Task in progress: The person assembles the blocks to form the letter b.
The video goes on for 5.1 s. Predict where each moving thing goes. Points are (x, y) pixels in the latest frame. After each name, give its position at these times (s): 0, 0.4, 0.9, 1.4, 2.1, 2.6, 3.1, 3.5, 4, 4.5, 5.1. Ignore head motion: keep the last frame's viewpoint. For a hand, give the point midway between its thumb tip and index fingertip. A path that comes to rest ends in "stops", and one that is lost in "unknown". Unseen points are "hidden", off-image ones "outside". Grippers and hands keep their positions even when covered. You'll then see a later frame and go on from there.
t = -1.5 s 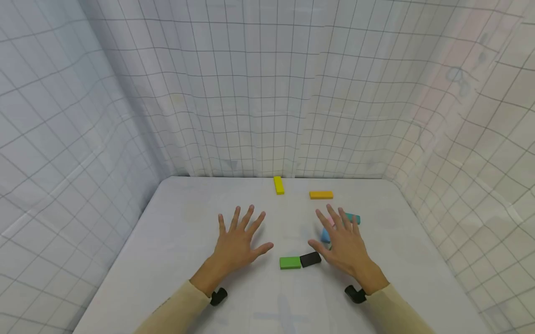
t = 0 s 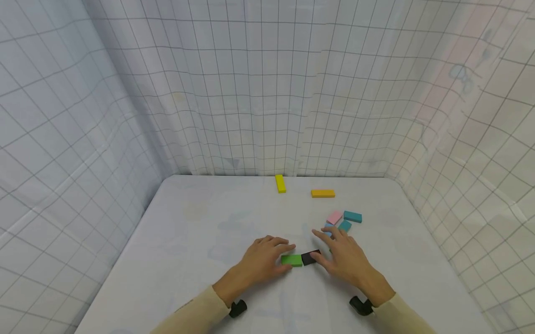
green block: (292, 260) (292, 261) (291, 259) (285, 258) (278, 256) stops
black block: (311, 257) (311, 257) (312, 257) (312, 257) (311, 258) (311, 258) (311, 257) (310, 256) (310, 255) (309, 254) (305, 247)
left hand: (284, 257) (283, 261) (282, 261) (279, 259) (274, 260) (271, 260) stops
right hand: (303, 242) (304, 248) (305, 253) (303, 255) (302, 257) (301, 258) (299, 258) (297, 259) (297, 259) (298, 256) (293, 248)

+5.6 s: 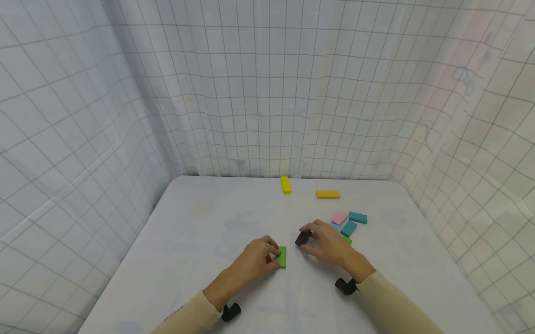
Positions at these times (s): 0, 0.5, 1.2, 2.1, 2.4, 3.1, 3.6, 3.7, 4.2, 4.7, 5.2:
black block: (303, 238) (292, 233) (284, 234) stops
right hand: (292, 239) (283, 235) (275, 235) (273, 237) (272, 237) (272, 238) (272, 238) (272, 238) (274, 237) (274, 238) (280, 224)

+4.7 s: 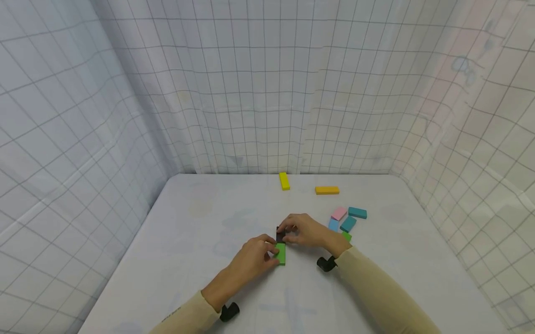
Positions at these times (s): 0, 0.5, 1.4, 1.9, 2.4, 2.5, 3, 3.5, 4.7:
orange long block: (328, 190) (328, 190) (328, 190) (325, 190) (325, 191) (326, 192) (325, 194) (325, 196) (319, 197)
right hand: (273, 236) (279, 222) (309, 193) (313, 193) (313, 194) (312, 195) (311, 198) (311, 199) (305, 201)

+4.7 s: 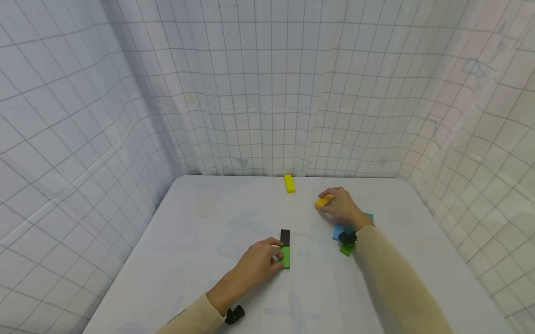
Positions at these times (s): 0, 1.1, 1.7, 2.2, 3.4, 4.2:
orange long block: (324, 200) (309, 206) (301, 212) (296, 215) (288, 216) (287, 216)
right hand: (310, 203) (296, 210) (289, 215) (285, 218) (278, 219) (277, 220)

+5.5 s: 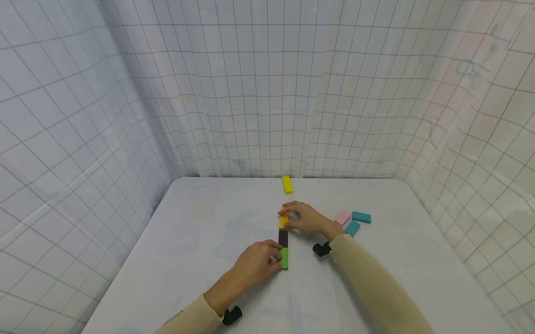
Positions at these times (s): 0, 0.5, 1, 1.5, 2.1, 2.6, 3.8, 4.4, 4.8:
right hand: (272, 220) (273, 221) (273, 222) (273, 222) (272, 222) (273, 215) (279, 197) stops

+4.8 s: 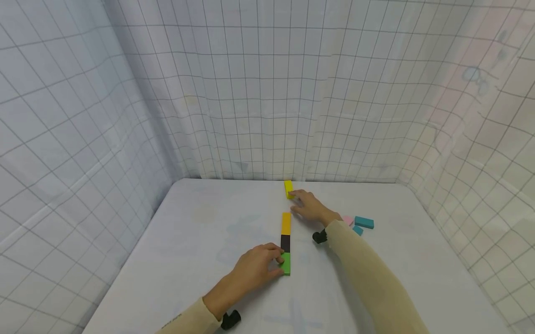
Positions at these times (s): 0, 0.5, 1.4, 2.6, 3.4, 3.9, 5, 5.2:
yellow long block: (289, 189) (288, 193) (287, 196) (287, 200) stops
right hand: (282, 200) (282, 203) (281, 204) (280, 210) stops

